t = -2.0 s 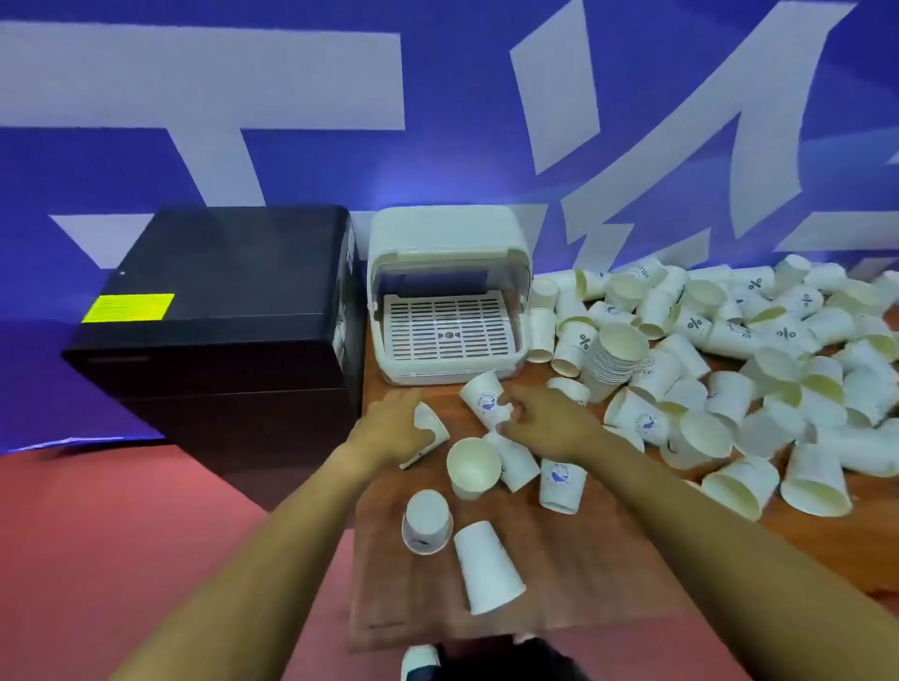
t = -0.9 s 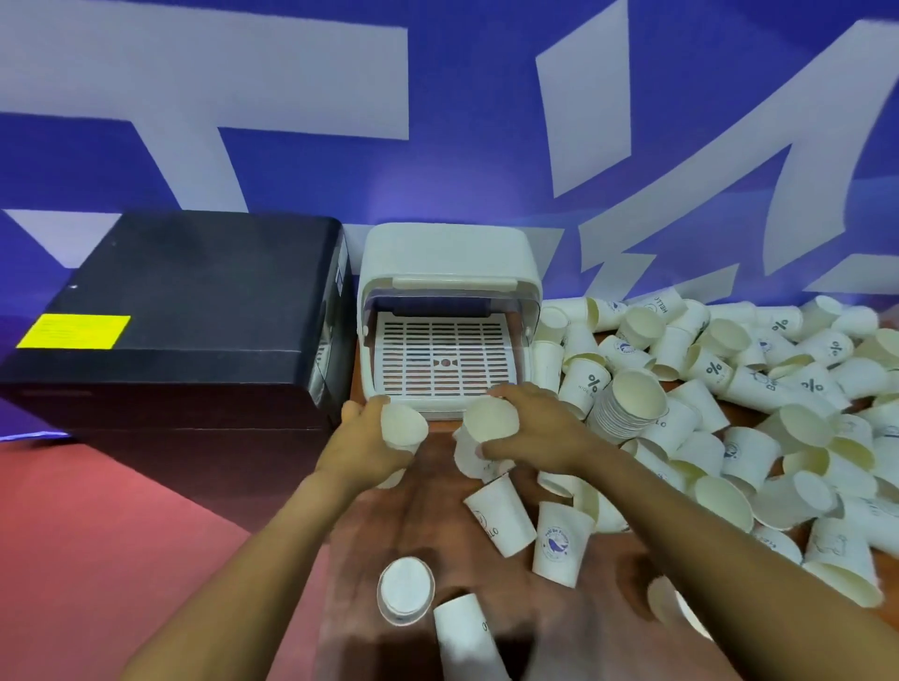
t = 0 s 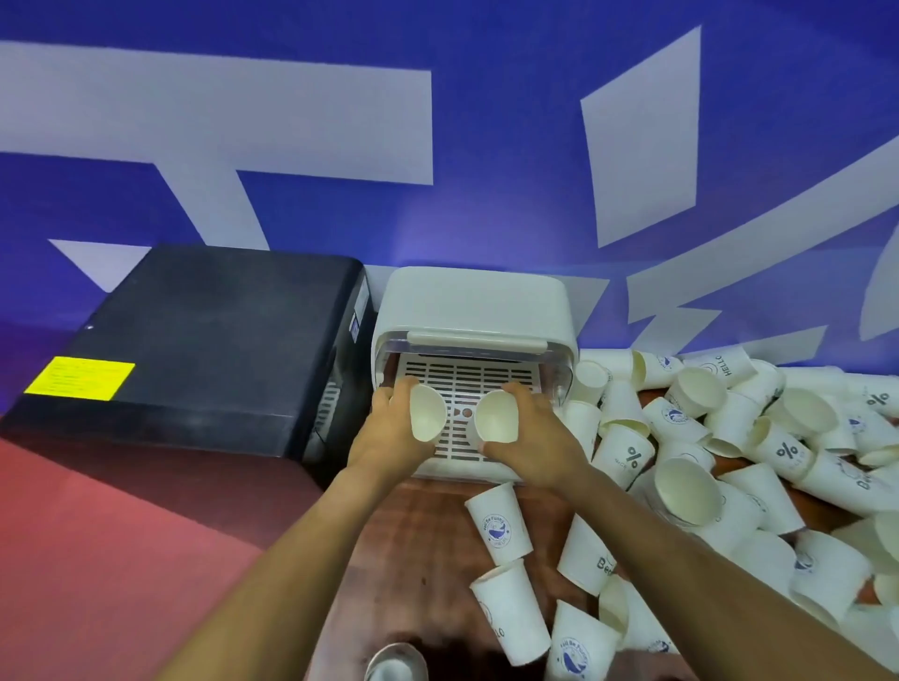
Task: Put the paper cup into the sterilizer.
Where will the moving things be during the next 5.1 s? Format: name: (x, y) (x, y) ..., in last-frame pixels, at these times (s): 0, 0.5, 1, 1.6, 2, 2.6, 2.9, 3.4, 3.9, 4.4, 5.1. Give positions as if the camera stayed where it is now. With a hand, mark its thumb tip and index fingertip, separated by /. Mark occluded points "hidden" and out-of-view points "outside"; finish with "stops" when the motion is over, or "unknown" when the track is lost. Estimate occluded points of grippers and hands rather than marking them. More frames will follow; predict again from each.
white paper cup: (424, 416) (428, 424) (424, 427) (413, 428) (405, 428) (405, 428) (405, 428) (405, 428) (405, 428) hidden hidden
white paper cup: (493, 420) (466, 423) (459, 427) (464, 434) stops
paper cup with blue logo: (499, 524) (499, 524) (499, 524) (499, 524) (499, 524) (500, 520) (500, 522) (447, 519) (427, 493) (413, 430) (419, 412)
paper cup with HELLO print: (511, 612) (511, 612) (511, 612) (511, 612) (511, 612) (500, 609) (506, 612) (524, 582) (505, 519) (478, 460) (471, 420)
left hand: (440, 436)/(420, 385) (439, 460)/(415, 396) (439, 454)/(407, 404) (444, 445)/(431, 399) (486, 531)/(477, 505) (516, 510)/(473, 510) (517, 510)/(490, 518) (454, 511)/(444, 489) (434, 525)/(415, 459) (415, 452)/(403, 388) (429, 429)/(403, 379)
right hand: (479, 446)/(501, 383) (453, 448)/(473, 390) (445, 449)/(469, 394) (473, 455)/(495, 400) (497, 532)/(520, 504) (482, 609)/(513, 530) (492, 607)/(520, 531) (515, 583)/(533, 524) (492, 526)/(513, 455) (461, 480)/(487, 418) (456, 445)/(486, 391)

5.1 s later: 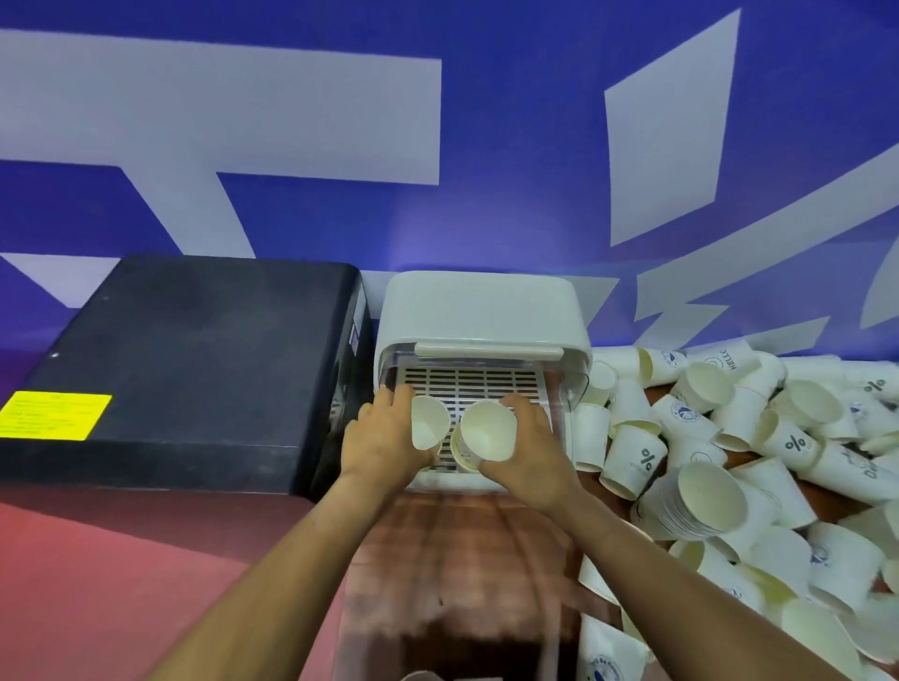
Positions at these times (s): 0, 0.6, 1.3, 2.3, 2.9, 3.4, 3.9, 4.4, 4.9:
paper cup with blue logo: (427, 425) (423, 442) (427, 447) (413, 444) (413, 444) (413, 444) (413, 444) hidden hidden
paper cup with HELLO print: (485, 433) (472, 441) stops
paper cup with blue logo: (420, 677) (420, 677) (420, 677) (420, 677) (424, 678) (397, 632) (425, 562) (455, 475) (417, 443)
tall white paper cup: outside outside outside outside outside (498, 655) (522, 572) (555, 456) (534, 438)
left hand: (441, 445)/(409, 392) (437, 466)/(401, 411) (441, 462)/(427, 415) outside/(437, 669) outside/(416, 668) outside/(359, 650) (433, 673)/(407, 576) (492, 514)/(444, 465) (451, 490)/(410, 425)
right hand: (471, 461)/(498, 401) (458, 473)/(485, 408) (483, 486)/(493, 444) outside outside outside/(517, 624) (516, 627)/(556, 533) (563, 491)/(595, 413) (532, 457)/(554, 388)

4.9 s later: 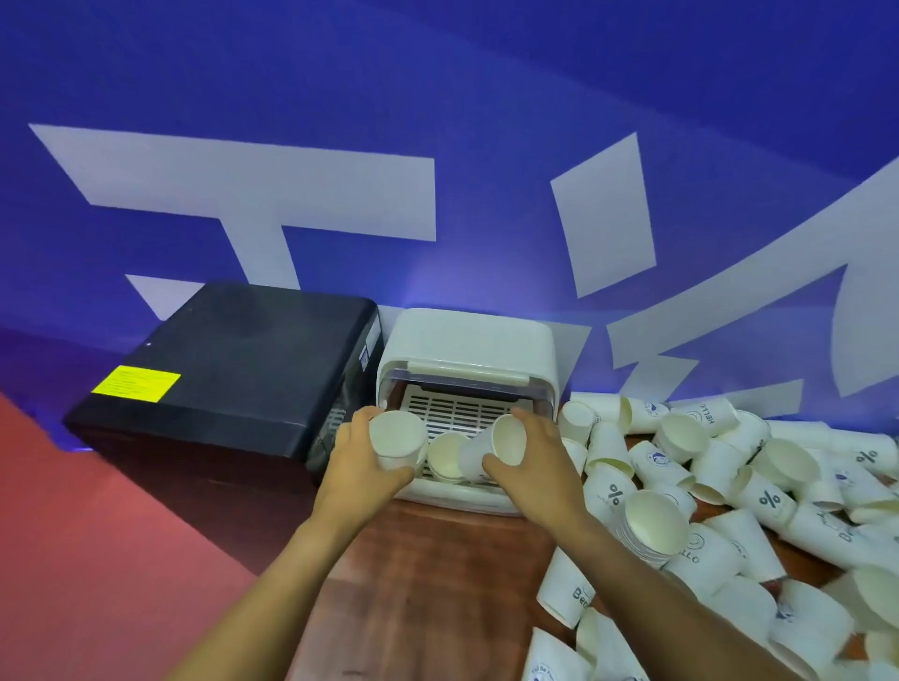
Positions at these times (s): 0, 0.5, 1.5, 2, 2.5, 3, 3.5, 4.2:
tall white paper cup: (494, 447) (462, 437) (452, 454) stops
paper cup with blue logo: (555, 660) (555, 660) (555, 660) (555, 660) outside outside (517, 595) (408, 494)
paper cup with blue logo: (611, 649) (611, 649) (611, 649) (611, 649) (607, 642) (605, 649) (622, 590) (481, 495)
left hand: (414, 472)/(390, 418) (416, 439)/(392, 384) (427, 471)/(428, 423) (506, 592)/(504, 548) (592, 674)/(547, 596) outside/(544, 598) (544, 610)/(508, 527) (415, 520)/(412, 455)
right hand: (485, 456)/(512, 404) (448, 450)/(475, 400) (474, 479)/(482, 451) (576, 586)/(564, 568) (601, 674)/(591, 588) (605, 667)/(587, 590) (613, 616)/(613, 525) (462, 514)/(486, 449)

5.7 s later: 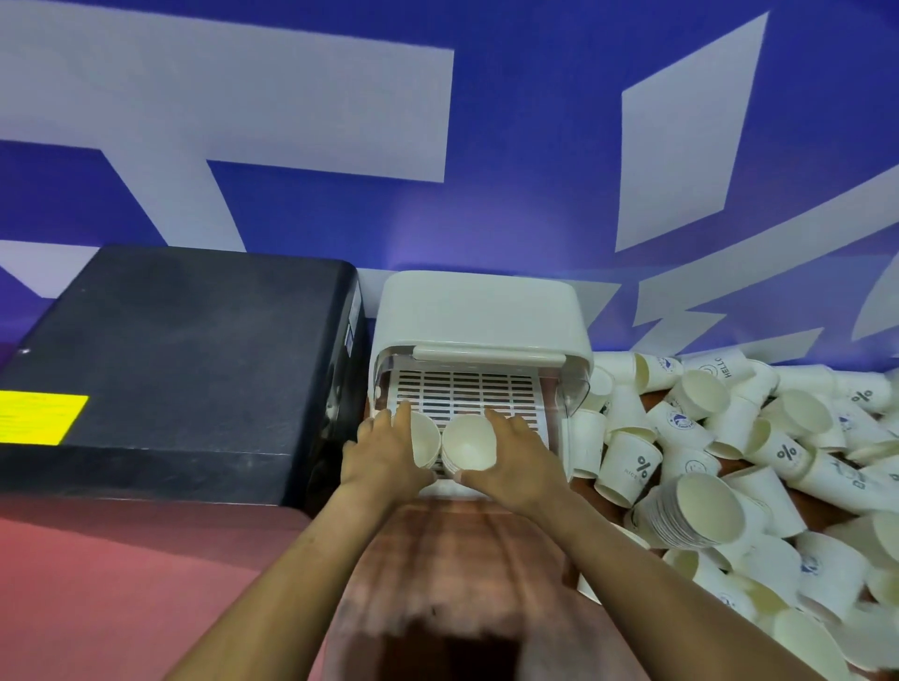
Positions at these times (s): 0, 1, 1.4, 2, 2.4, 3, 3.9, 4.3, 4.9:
white paper cup: outside outside outside outside (740, 651) (626, 595) (405, 442) (417, 430) (423, 437)
white paper cup: hidden hidden (800, 653) (790, 647) (842, 638) (730, 556) (510, 456) (484, 431) (470, 438)
left hand: (436, 468)/(403, 394) (643, 634)/(625, 558) outside outside outside/(782, 613) (681, 667)/(649, 546) (417, 465)/(392, 377) (437, 443)/(406, 371) (434, 456)/(410, 391)
right hand: (452, 471)/(486, 404) (707, 610)/(693, 581) (817, 662)/(801, 597) outside/(804, 604) (871, 667)/(850, 584) (746, 593)/(738, 497) (498, 480)/(518, 412) (474, 450)/(494, 388) (455, 456)/(477, 399)

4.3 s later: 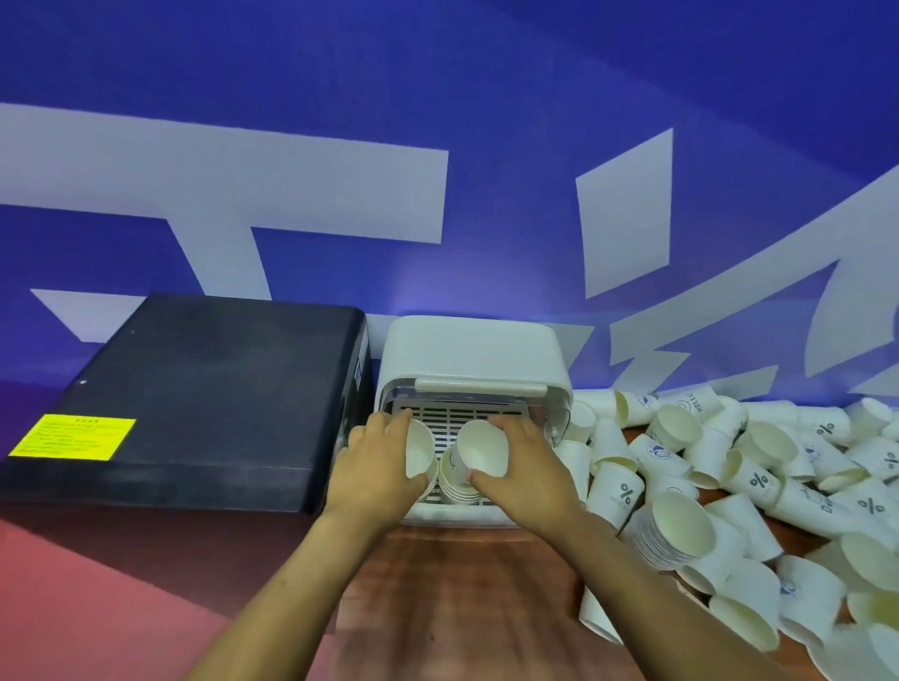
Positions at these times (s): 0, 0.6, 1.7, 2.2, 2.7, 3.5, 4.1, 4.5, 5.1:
white paper cup: (478, 452) (465, 464) (462, 467) (462, 467) (462, 467) (462, 467) (462, 467) (462, 467) hidden
paper cup with dark lettering: (601, 615) (601, 615) (601, 615) (616, 588) (616, 584) (518, 558) (415, 472) (418, 450) (425, 458)
paper cup with blue logo: (659, 600) (659, 600) (659, 600) (653, 606) (661, 614) (606, 606) (499, 501) (481, 450) (471, 461)
left hand: (436, 461)/(409, 399) (433, 479)/(412, 421) (587, 588)/(567, 532) (646, 585)/(591, 547) (647, 593)/(603, 565) (546, 575)/(508, 502) (435, 501)/(402, 441) (435, 475)/(402, 416) (434, 484)/(405, 428)
right hand: (468, 467)/(485, 413) (452, 478)/(472, 428) (658, 612)/(656, 598) (681, 644)/(672, 563) (694, 644)/(677, 572) (623, 643)/(612, 569) (492, 537)/(506, 459) (472, 473)/(498, 414) (455, 481)/(484, 426)

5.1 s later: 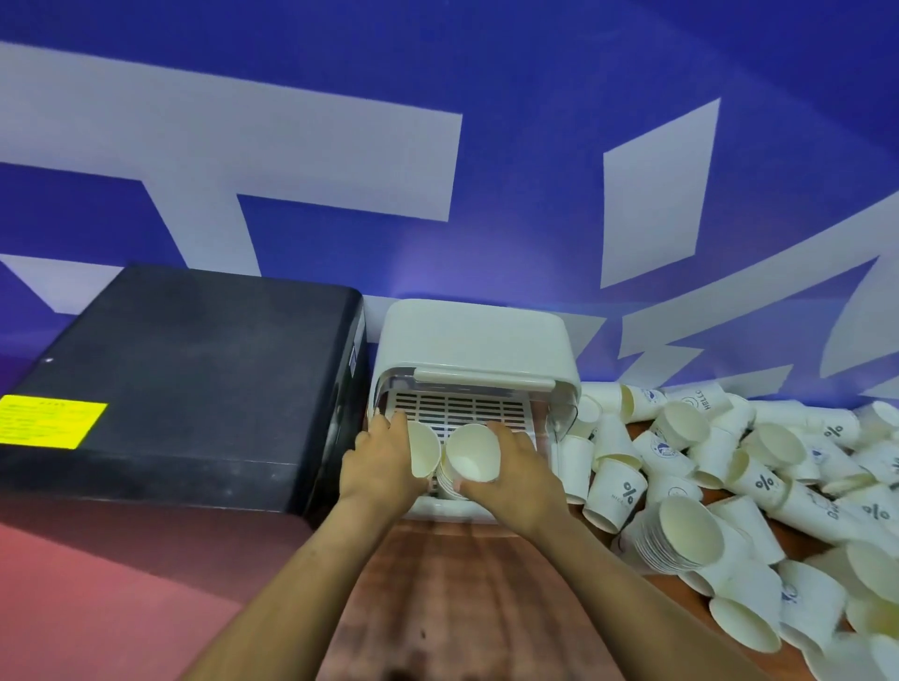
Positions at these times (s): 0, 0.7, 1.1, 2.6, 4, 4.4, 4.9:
paper cup with dark lettering: (421, 451) (403, 453) (403, 453) (403, 453) hidden hidden hidden
paper cup with HELLO print: outside outside outside outside (449, 475) (434, 444) (425, 449)
white paper cup: (854, 660) (854, 660) (854, 660) outside (538, 467) (494, 453) (470, 454)
left hand: (430, 480)/(402, 419) (483, 504)/(478, 453) (643, 606)/(640, 566) outside/(820, 642) (463, 476)/(440, 404) (448, 457)/(429, 385) (442, 467)/(425, 408)
right hand: (453, 478)/(486, 419) (520, 518)/(524, 492) (655, 596)/(650, 581) outside (530, 512)/(568, 429) (484, 496)/(510, 411) (455, 483)/(486, 416)

